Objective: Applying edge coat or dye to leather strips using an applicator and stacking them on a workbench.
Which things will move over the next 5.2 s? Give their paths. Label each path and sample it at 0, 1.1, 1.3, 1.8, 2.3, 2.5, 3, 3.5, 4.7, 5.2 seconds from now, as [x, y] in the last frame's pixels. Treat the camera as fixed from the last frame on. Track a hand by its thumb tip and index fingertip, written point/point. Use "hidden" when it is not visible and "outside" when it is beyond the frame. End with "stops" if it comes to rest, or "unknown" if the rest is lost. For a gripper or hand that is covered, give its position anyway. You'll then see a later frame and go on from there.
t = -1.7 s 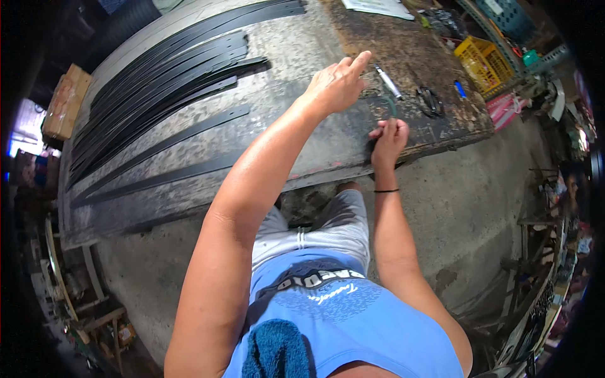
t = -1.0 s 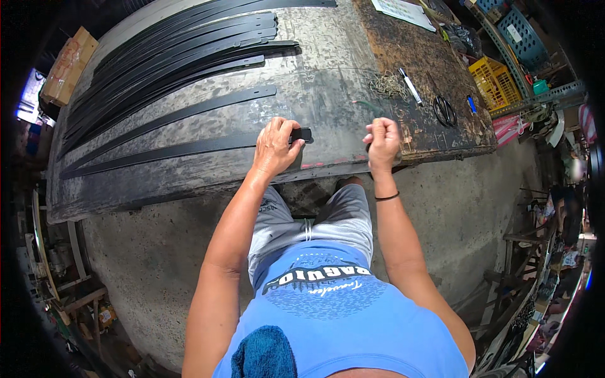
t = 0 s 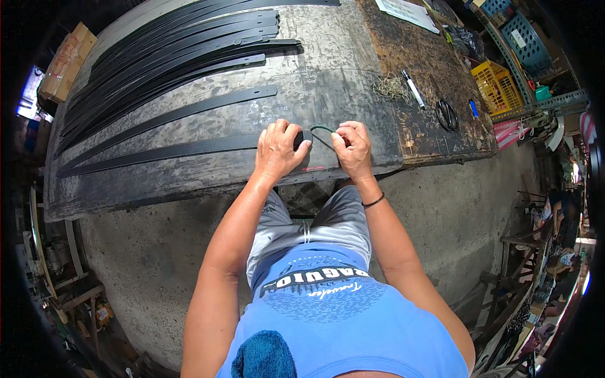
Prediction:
curved green applicator stick: [324, 128] [323, 128] [324, 128] [322, 128] [332, 122] [323, 127] [323, 128] [322, 127] [343, 114] [347, 112]
right hand: [334, 135]/[337, 134] [333, 136]/[336, 134] [333, 136]/[335, 134] [333, 136]/[335, 134] [341, 132]/[344, 132] [334, 135]/[336, 133] [333, 136]/[336, 134] [332, 136]/[335, 134] [352, 126]/[352, 129] [354, 123]/[353, 126]

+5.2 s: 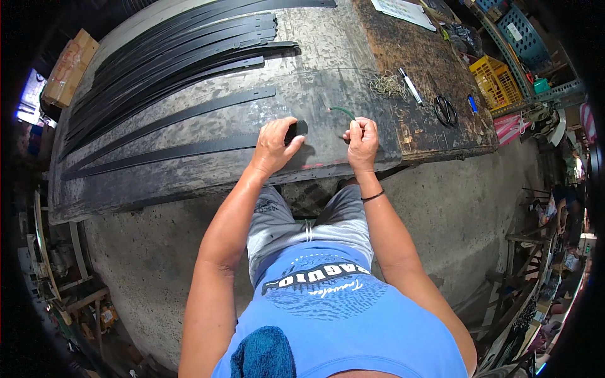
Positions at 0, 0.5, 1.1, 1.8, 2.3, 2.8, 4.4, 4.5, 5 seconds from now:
black leather strip: [184, 149] [170, 152] [174, 151] [179, 150] [179, 151] [180, 151] [177, 151] [177, 152] [161, 146]
curved green applicator stick: [345, 111] [347, 111] [338, 113] [315, 123] [315, 125] [315, 124] [348, 106] stops
left hand: [299, 137]/[295, 123] [279, 120]/[276, 110] [289, 125]/[286, 121] [293, 130]/[290, 127] [294, 131]/[289, 128] [293, 130]/[289, 128] [299, 142]/[297, 120] [300, 142]/[297, 120] [288, 135]/[285, 122]
right hand: [353, 121]/[352, 124] [354, 122]/[353, 126] [345, 124]/[346, 126] [324, 133]/[327, 130] [325, 133]/[327, 129] [325, 133]/[327, 129] [354, 119]/[351, 120] [354, 119]/[351, 120] [359, 122]/[356, 119]

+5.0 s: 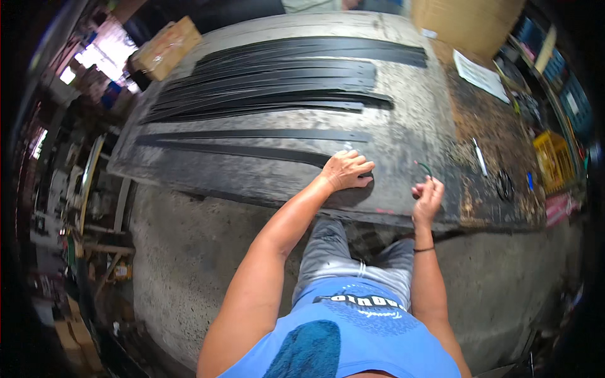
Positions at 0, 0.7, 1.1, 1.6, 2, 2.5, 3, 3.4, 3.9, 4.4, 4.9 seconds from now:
black leather strip: [253, 152] [247, 142] stops
black leather strip: hidden [259, 101] [237, 103] [209, 174] [246, 173] [260, 165] [277, 166] [278, 165] [280, 165] [284, 166] [285, 167]
curved green applicator stick: [425, 167] [421, 168] [424, 167] hidden hidden hidden [479, 289] [473, 192] [423, 178] [414, 183] [412, 184]
left hand: [368, 178]/[369, 166] [307, 99]/[304, 90] [299, 96]/[297, 85] [305, 156]/[303, 138] [404, 207]/[409, 188] [385, 190]/[388, 173] [393, 274]/[400, 265] [388, 190]/[391, 183] [388, 191]/[389, 183] [383, 191]/[385, 182] [383, 192]/[385, 182]
right hand: [429, 181]/[428, 178] [426, 182]/[422, 183] [431, 181]/[425, 181] [470, 196]/[467, 195] [496, 271]/[496, 268] [456, 307]/[450, 308] [489, 300]/[483, 298] [475, 206]/[476, 203] [428, 187]/[428, 187] [420, 191]/[422, 192] [418, 192]/[420, 193]

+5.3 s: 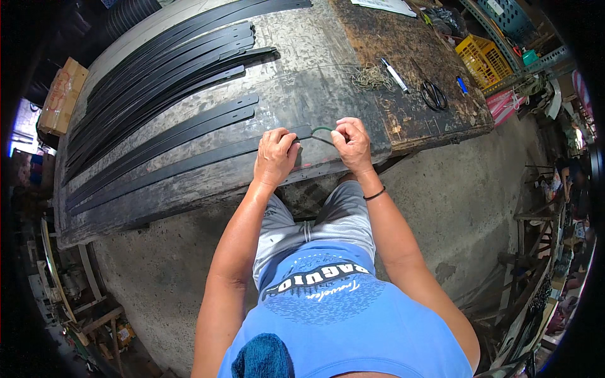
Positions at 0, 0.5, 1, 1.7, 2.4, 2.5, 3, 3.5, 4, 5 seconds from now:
black leather strip: [185, 164] [186, 163] [196, 159] [204, 166] [192, 171] [192, 171] [180, 175] [179, 174] [180, 176] [217, 162]
curved green applicator stick: [322, 128] [326, 122] [425, 113] [426, 125] stops
white marker with black cap: [394, 76] [394, 76] [394, 76] [394, 78] [288, 160] [280, 169] [253, 125] [259, 130] [279, 121] [303, 200]
left hand: [296, 147]/[294, 137] [304, 149]/[300, 133] [297, 147]/[291, 122] [214, 170]/[211, 157] [281, 192]/[272, 171] [282, 194]/[282, 187] [203, 159]/[197, 163] [201, 159]/[199, 164] [179, 170]/[190, 168] [289, 205]/[285, 212]
right hand: [334, 133]/[337, 133] [339, 127]/[342, 129] [438, 113]/[435, 114] [405, 94]/[409, 93] [309, 149]/[309, 140] [292, 161]/[289, 150] [244, 127]/[246, 130] [245, 136]/[247, 135] [261, 124]/[261, 128] [384, 152]/[373, 129]

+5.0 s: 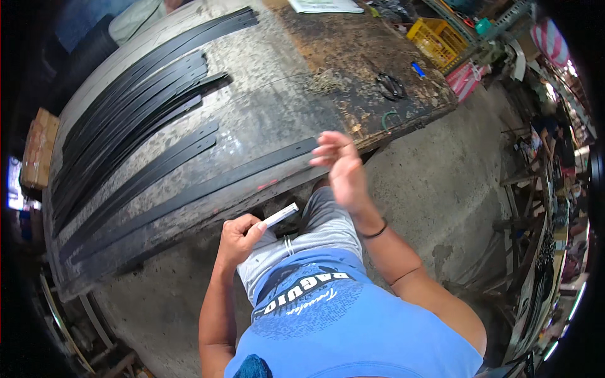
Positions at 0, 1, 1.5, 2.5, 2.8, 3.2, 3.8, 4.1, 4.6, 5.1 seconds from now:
black leather strip: [187, 197] [188, 197] [149, 213] stops
curved green applicator stick: [387, 117] [387, 117] [404, 114] hidden hidden [434, 190] [431, 149] [432, 154] [432, 171] [428, 188]
white marker with black cap: [278, 216] [359, 78] stops
left hand: [262, 225]/[260, 232] [232, 184]/[229, 169] [191, 202]/[180, 187] [248, 160]/[239, 164] [235, 154]/[234, 164] [237, 153]/[234, 163] [241, 156]/[237, 160] stops
right hand: [339, 155]/[326, 135] [377, 94]/[380, 91] [410, 112]/[409, 111] [413, 208]/[412, 209] [416, 214]/[415, 214] [441, 195]/[438, 194] [446, 154]/[439, 152] [445, 160]/[438, 159] [444, 176]/[437, 175] [436, 190]/[435, 190]

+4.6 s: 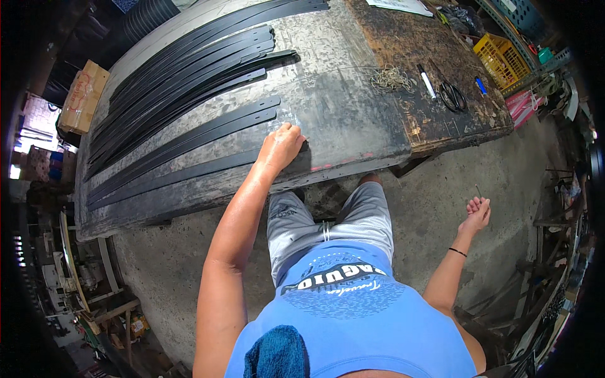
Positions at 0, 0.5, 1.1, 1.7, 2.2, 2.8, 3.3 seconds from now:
curved green applicator stick: [478, 192] [470, 208] hidden hidden hidden [317, 126] [316, 132]
right hand: [488, 200]/[481, 197] [476, 212]/[475, 211] [464, 225]/[467, 223] [463, 230]/[467, 229] [487, 210]/[486, 208] [329, 132]/[332, 133] [328, 138]/[332, 136]

